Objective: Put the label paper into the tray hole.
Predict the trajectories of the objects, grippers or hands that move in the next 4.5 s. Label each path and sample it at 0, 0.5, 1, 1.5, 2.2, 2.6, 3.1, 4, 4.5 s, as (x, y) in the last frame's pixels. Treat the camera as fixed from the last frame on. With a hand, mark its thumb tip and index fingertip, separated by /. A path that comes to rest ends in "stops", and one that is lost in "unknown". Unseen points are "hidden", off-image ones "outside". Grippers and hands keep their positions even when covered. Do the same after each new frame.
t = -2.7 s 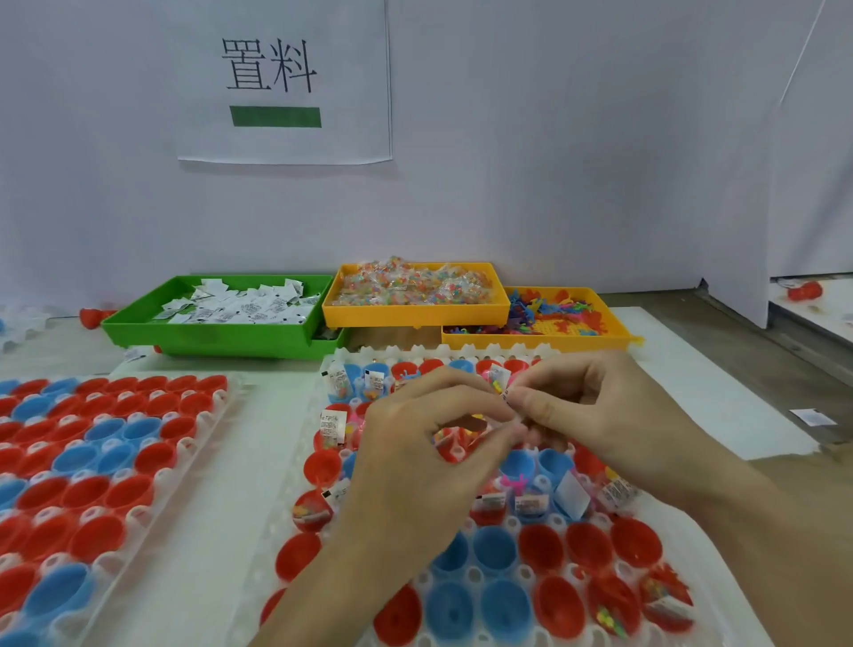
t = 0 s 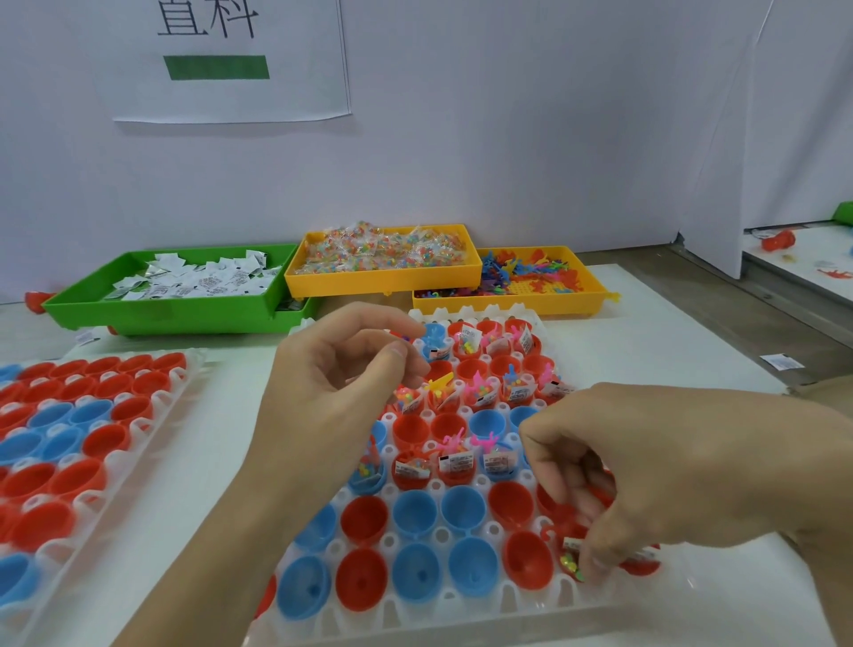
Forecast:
white printed label paper: hidden hidden hidden hidden (555, 401) (559, 395) (545, 449) (543, 463) (542, 456)

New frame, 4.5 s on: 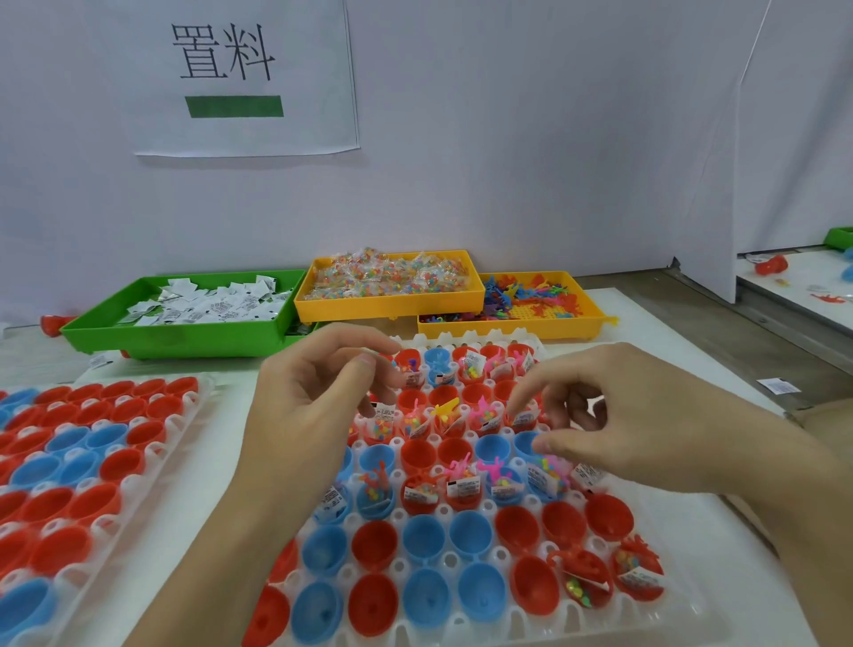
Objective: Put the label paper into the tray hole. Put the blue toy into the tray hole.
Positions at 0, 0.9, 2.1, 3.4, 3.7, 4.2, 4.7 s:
left hand: (368, 360)/(405, 356) (262, 367)/(292, 358) (248, 373)/(282, 366) stops
right hand: (523, 439)/(511, 425) (566, 366)/(558, 352) (506, 295)/(499, 296) (518, 316)/(517, 298) (540, 296)/(527, 286) (544, 290)/(533, 290) (506, 309)/(509, 314)

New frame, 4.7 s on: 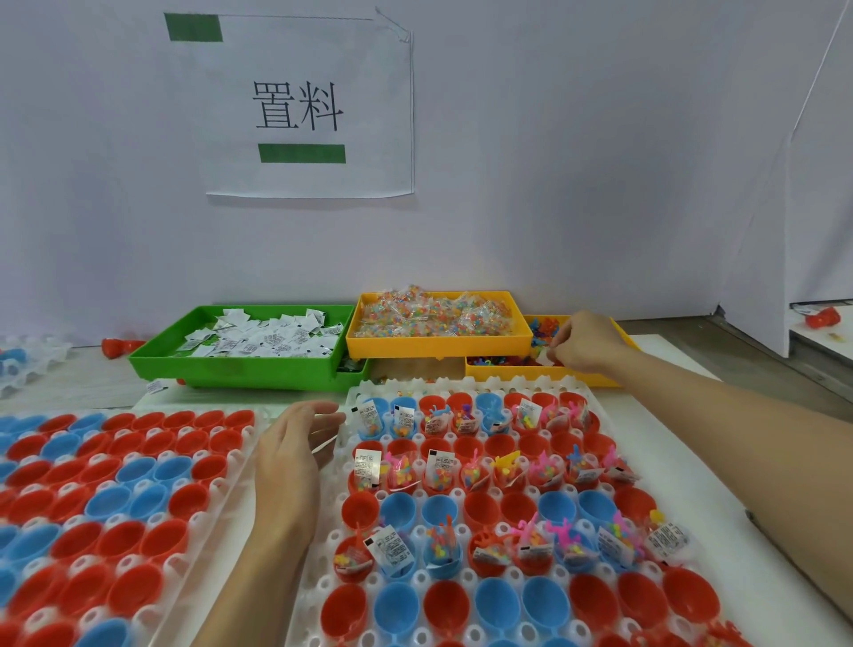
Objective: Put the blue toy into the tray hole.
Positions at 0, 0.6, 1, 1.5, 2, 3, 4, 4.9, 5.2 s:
white printed label paper: (546, 356) (583, 325) (571, 337) (592, 321) (567, 333) (538, 382) (496, 437) (491, 465) (492, 464)
small blue plastic toy: hidden hidden hidden hidden hidden (517, 411) (483, 425) (492, 431) (494, 431)
left hand: (307, 412)/(339, 407) (306, 410)/(340, 405) (306, 409)/(340, 405) (304, 410)/(339, 406) (305, 410)/(338, 406) (529, 448)/(511, 416) (476, 435)/(486, 421) (492, 447)/(488, 424) (497, 444)/(497, 422)
right hand: (551, 352)/(553, 358) (602, 332)/(583, 336) (572, 351)/(573, 352) (592, 334)/(592, 345) (571, 343)/(571, 347) (552, 407)/(525, 394) (508, 426)/(479, 458) (494, 444)/(479, 420) (497, 437)/(486, 428)

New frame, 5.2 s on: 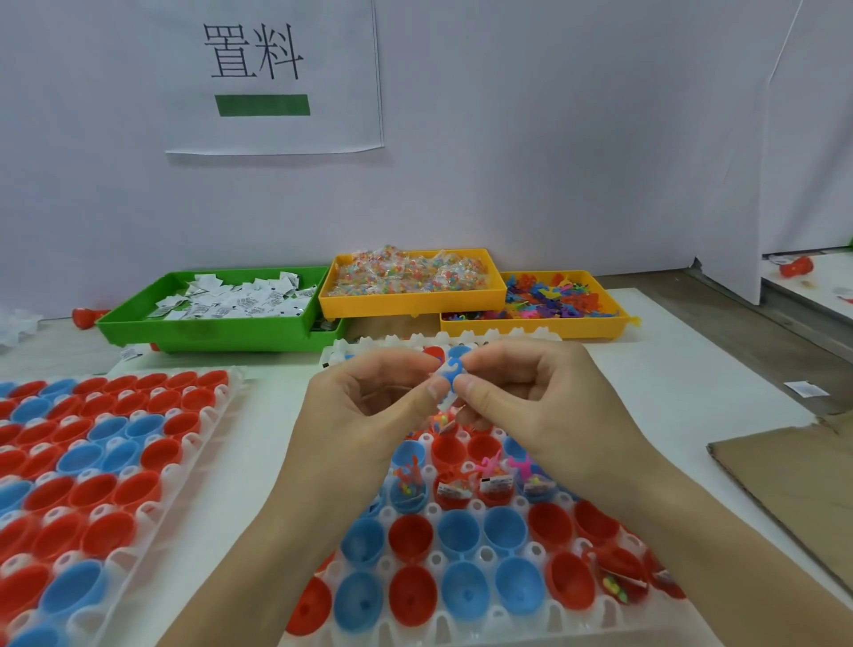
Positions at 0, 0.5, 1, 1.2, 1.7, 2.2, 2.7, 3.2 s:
left hand: (452, 379)/(453, 360) (458, 393)/(461, 375) (450, 390)/(457, 375) (453, 393)/(459, 372) (457, 390)/(455, 366) (449, 384)/(458, 368) (449, 392)/(464, 368) (461, 387)/(471, 359)

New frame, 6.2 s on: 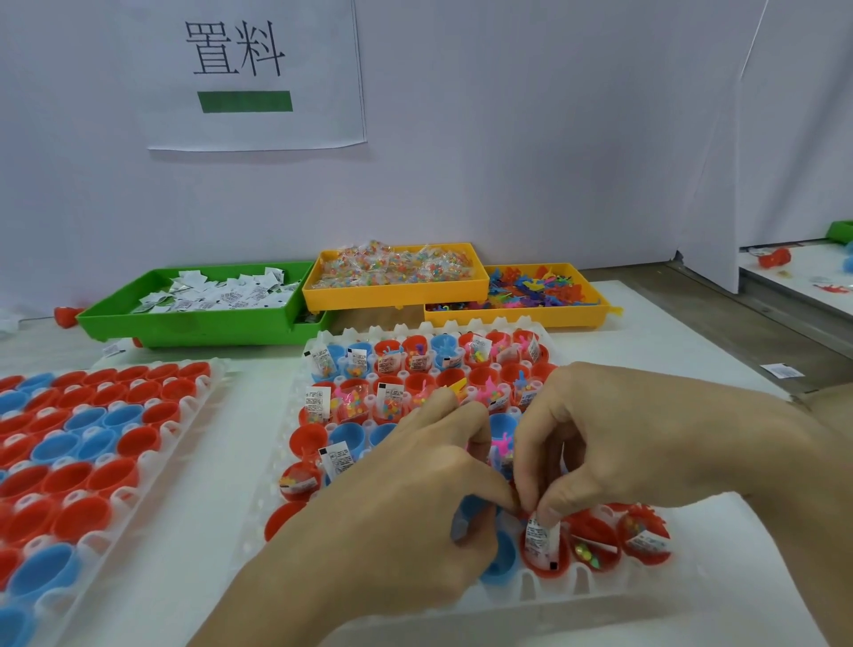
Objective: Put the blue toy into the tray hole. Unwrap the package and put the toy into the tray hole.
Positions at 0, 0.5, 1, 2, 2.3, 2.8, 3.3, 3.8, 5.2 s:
clear packet of colorful beads: hidden hidden hidden (431, 267) (441, 251) (447, 340) (430, 354) (441, 377) hidden

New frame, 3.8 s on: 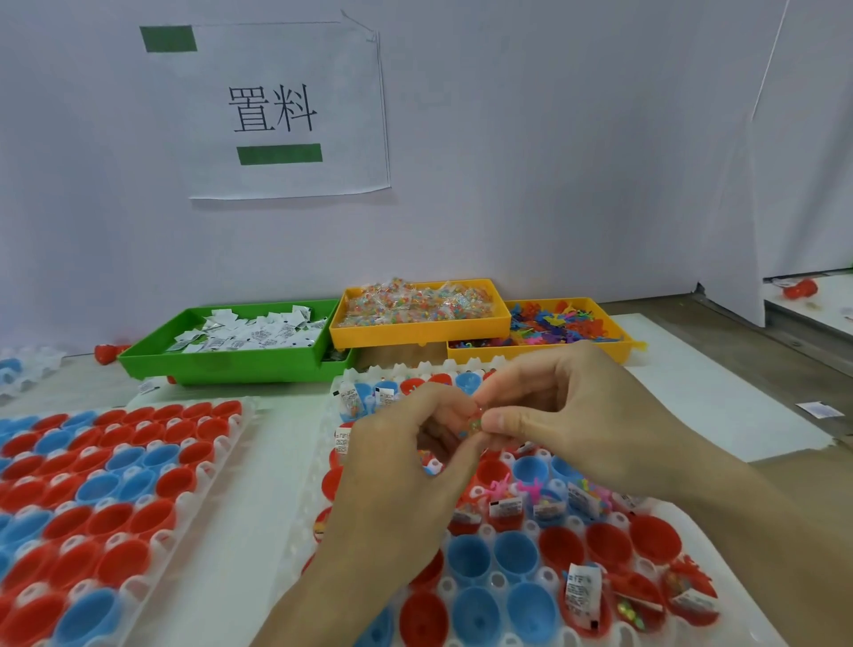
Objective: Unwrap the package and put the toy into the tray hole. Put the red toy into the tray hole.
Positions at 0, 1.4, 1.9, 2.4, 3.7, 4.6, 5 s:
clear packet of colorful beads: (475, 424) hidden hidden (582, 614) stops
small red plastic toy: hidden hidden hidden hidden (540, 331) (471, 385) (456, 410)
left hand: (490, 436)/(493, 415) (486, 423)/(485, 397) (486, 425)/(485, 398) (461, 398)/(469, 398) (341, 368)/(366, 371) (450, 399)/(453, 374) (452, 407)/(464, 400)

